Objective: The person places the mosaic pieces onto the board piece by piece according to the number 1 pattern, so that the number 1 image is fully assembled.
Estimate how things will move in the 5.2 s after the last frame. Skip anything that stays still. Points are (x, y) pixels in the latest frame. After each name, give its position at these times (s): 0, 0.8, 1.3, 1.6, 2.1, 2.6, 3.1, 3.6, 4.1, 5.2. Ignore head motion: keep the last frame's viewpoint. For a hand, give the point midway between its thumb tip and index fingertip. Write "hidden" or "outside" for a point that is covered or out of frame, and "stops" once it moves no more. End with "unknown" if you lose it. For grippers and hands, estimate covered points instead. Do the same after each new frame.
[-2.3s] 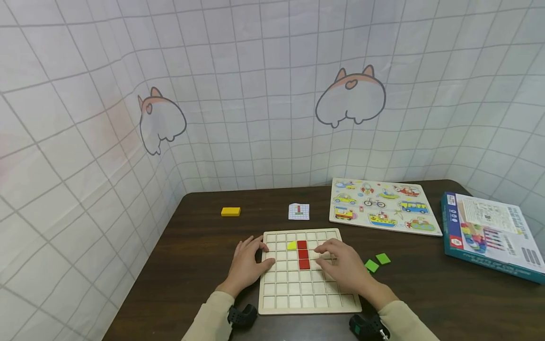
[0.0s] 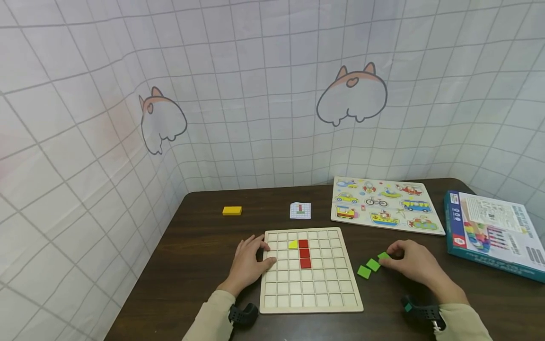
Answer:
green square tile: (383, 257) (386, 253) (386, 252) (387, 248) (373, 245) (359, 246) (351, 250) (342, 254) (332, 260) (319, 269)
right hand: (379, 254) (383, 249) (382, 250) (383, 246) (368, 242) (355, 244) (346, 248) (338, 251) (328, 256) (315, 264)

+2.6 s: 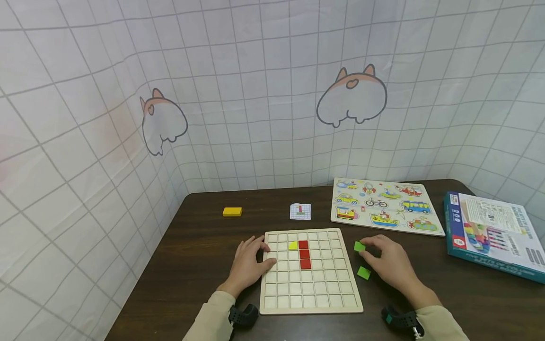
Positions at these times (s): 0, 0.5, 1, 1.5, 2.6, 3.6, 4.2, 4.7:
green square tile: (359, 247) (351, 251) (342, 255) (333, 261) (319, 270) (303, 273) (297, 274) (294, 275)
right hand: (355, 245) (347, 249) (338, 252) (328, 257) (315, 265) (300, 269) (294, 270) (293, 271)

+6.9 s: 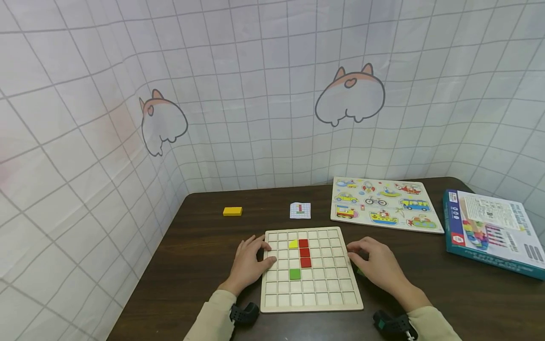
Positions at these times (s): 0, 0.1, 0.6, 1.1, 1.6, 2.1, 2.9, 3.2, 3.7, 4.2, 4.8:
green square tile: hidden hidden hidden (380, 260) (379, 259) (376, 253) (370, 251) (366, 252) (360, 252) (349, 253) (333, 260)
right hand: (344, 248) (348, 246) (365, 247) (372, 255) (373, 257) (369, 252) (364, 247) (361, 249) (354, 248) (343, 251) (329, 257)

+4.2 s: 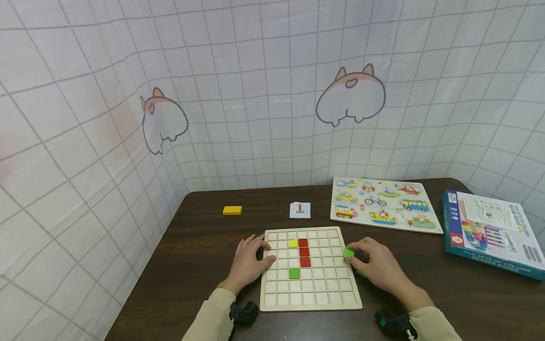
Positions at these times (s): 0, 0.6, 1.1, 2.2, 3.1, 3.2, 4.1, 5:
green square tile: (348, 253) (333, 260) (320, 266) (309, 271) stops
right hand: (343, 251) (328, 256) (317, 263) (305, 267) (304, 266) (304, 267) (312, 260) (348, 246)

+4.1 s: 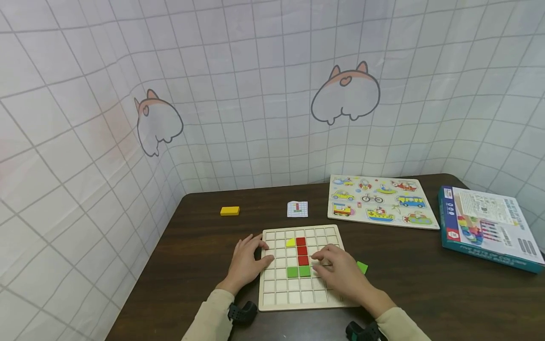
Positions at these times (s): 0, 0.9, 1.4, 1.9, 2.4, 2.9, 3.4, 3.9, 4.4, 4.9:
green square tile: (362, 267) (362, 267) (362, 267) (360, 268) (359, 264) (354, 259) (339, 260) (326, 264) (320, 270) (317, 271)
right hand: (310, 259) (345, 244) (353, 249) (355, 261) (355, 262) (350, 256) (335, 257) (322, 261) (316, 265) (314, 266)

